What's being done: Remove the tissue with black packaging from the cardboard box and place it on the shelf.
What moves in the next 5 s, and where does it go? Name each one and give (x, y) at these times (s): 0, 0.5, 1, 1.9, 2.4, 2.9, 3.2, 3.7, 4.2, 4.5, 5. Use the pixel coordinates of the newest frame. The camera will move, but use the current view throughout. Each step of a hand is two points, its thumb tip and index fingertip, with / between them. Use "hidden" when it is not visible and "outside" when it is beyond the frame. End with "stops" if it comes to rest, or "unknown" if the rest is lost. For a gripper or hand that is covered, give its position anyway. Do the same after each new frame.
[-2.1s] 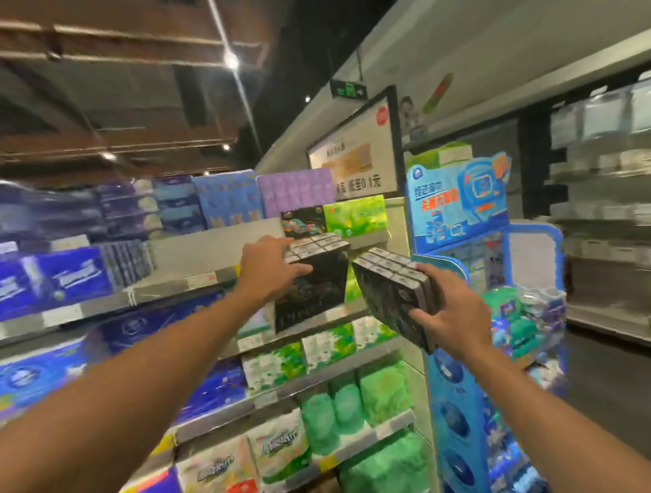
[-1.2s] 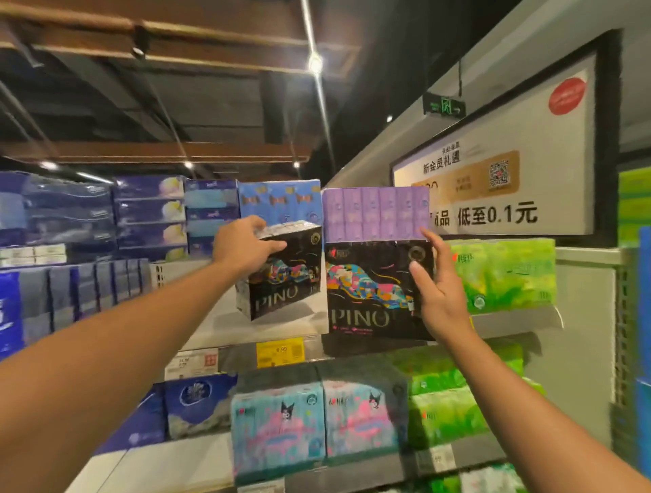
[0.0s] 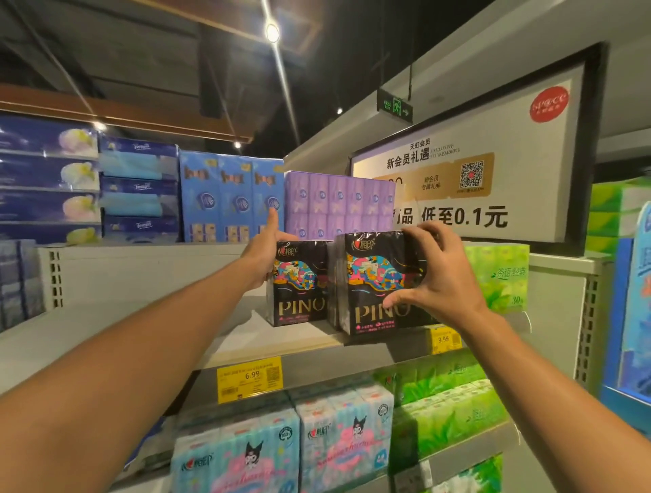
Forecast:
black PINO tissue pack: (299, 283) (297, 280) (295, 278) (314, 284) hidden hidden hidden hidden hidden hidden hidden
left hand: (273, 212)/(301, 241) (276, 215)/(291, 244) (282, 223)/(296, 242) (314, 215)/(339, 229) (333, 257)/(324, 252) unknown
right hand: (381, 302)/(405, 230) (374, 302)/(396, 239) (379, 306)/(402, 246) (376, 304)/(398, 245) (412, 346)/(446, 277) unknown

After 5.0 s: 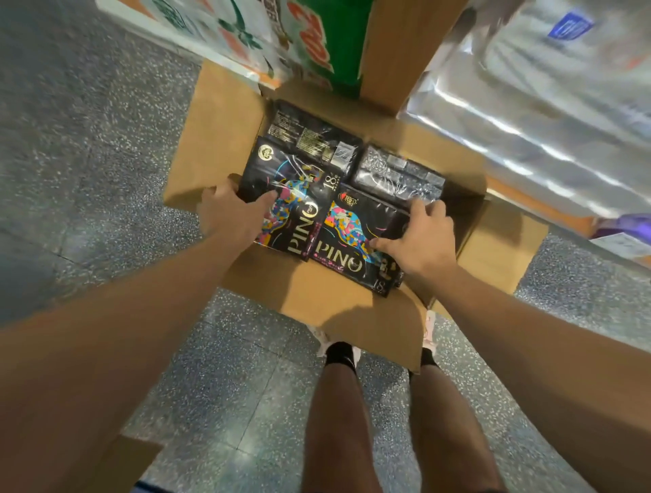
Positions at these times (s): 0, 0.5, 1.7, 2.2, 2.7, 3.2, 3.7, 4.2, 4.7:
left hand: (278, 188)/(245, 197) (264, 201)/(244, 209) unknown

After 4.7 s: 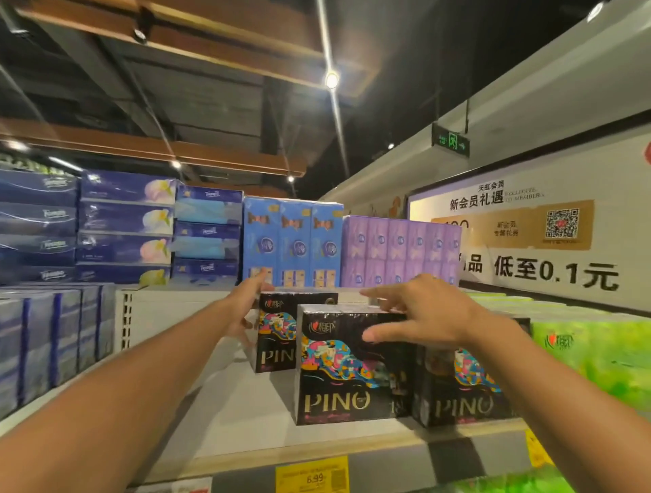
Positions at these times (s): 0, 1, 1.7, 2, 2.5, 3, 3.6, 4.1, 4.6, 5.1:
black PINO tissue pack: (290, 327) (366, 301) hidden hidden hidden hidden hidden hidden hidden hidden
black PINO tissue pack: (354, 364) (354, 368) (355, 365) (352, 364) (342, 341) (348, 347) (348, 347) hidden hidden hidden
left hand: (266, 271)/(277, 293) (353, 260)/(366, 294) (354, 284)/(349, 304) (340, 325)/(343, 304) (340, 308)/(333, 296) (346, 296)/(331, 277) unknown
right hand: (361, 332)/(360, 288) (371, 305)/(390, 277) (374, 300)/(389, 293) (382, 291)/(391, 292) (388, 283)/(390, 280) (404, 277)/(416, 272) unknown

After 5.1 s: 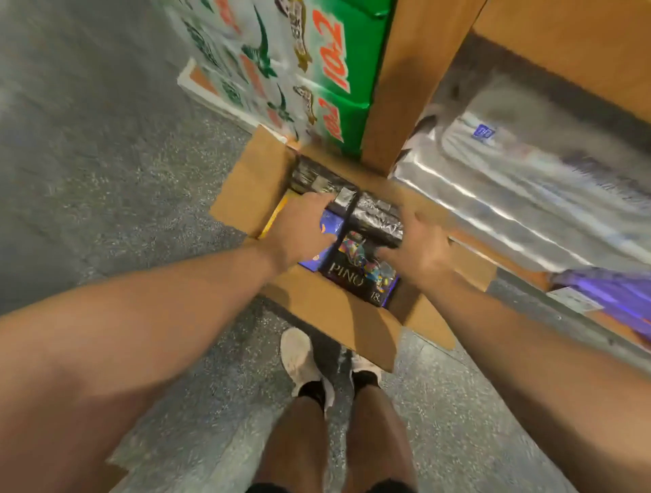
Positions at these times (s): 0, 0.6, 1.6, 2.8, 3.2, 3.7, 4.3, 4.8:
left hand: (334, 238)/(331, 198) (323, 203)/(341, 176) unknown
right hand: (376, 250)/(399, 216) (377, 234)/(385, 200) unknown

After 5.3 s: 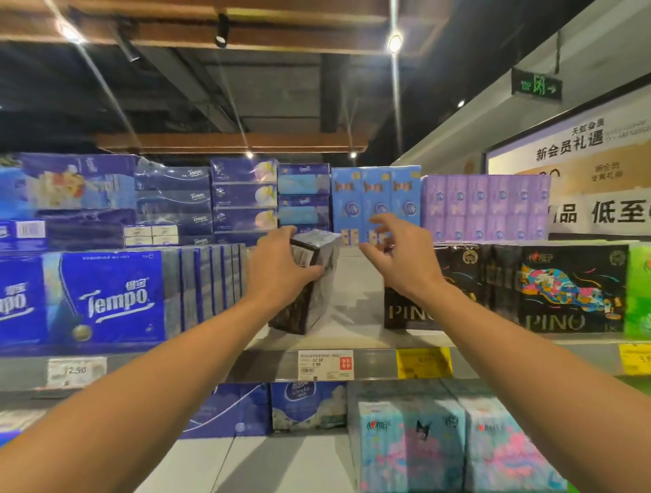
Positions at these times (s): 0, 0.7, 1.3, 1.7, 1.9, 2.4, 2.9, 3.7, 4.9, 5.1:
black PINO tissue pack: (307, 282) (294, 273) (296, 288) (316, 281) (338, 274) (375, 269) (383, 266) hidden hidden hidden
black PINO tissue pack: (432, 288) (432, 288) (432, 288) (434, 287) (434, 284) (434, 281) (435, 279) (437, 305) hidden hidden
left hand: (326, 263)/(295, 228) (268, 245)/(280, 265) (284, 254)/(282, 243) (308, 249)/(299, 243) (332, 249)/(320, 243) (369, 226)/(386, 242) (382, 227)/(395, 239) (618, 440)/(608, 415) unknown
right hand: (360, 243)/(371, 220) (332, 268)/(329, 238) (374, 266)/(389, 207) (429, 302)/(426, 243) (428, 299)/(426, 240) (427, 298)/(423, 244) (426, 294)/(422, 242) outside unknown

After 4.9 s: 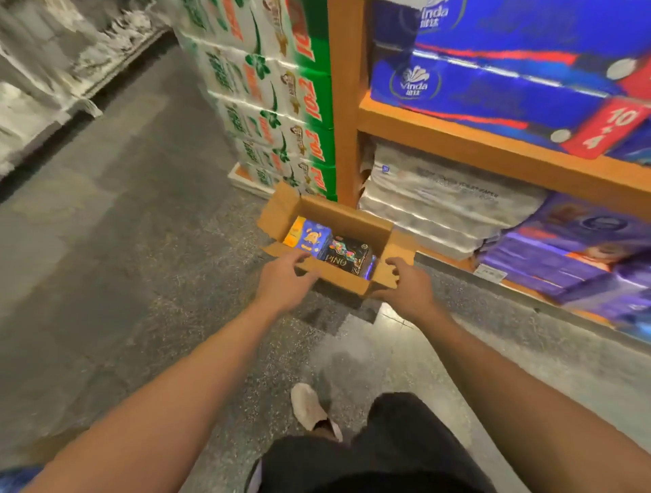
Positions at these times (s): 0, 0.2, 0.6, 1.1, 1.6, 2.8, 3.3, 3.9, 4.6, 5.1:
black PINO tissue pack: (347, 255) (347, 255) (347, 255) (347, 252) (342, 242) (338, 246) (342, 212) (254, 147) hidden hidden
black PINO tissue pack: hidden hidden hidden hidden (363, 241) (356, 255) (369, 227) (339, 146) hidden hidden
left hand: (319, 271)/(311, 253) (336, 243)/(332, 229) (351, 232)/(350, 225) (352, 247)/(355, 235) (359, 235)/(364, 232) (331, 240)/(351, 234) (335, 206)/(356, 202) (268, 135)/(266, 122) unknown
right hand: (370, 296)/(384, 262) (372, 269)/(393, 248) (364, 247)/(379, 242) (349, 256)/(362, 257) (347, 247)/(353, 244) (347, 250)/(361, 258) (372, 224)/(385, 227) (345, 136)/(357, 126) unknown

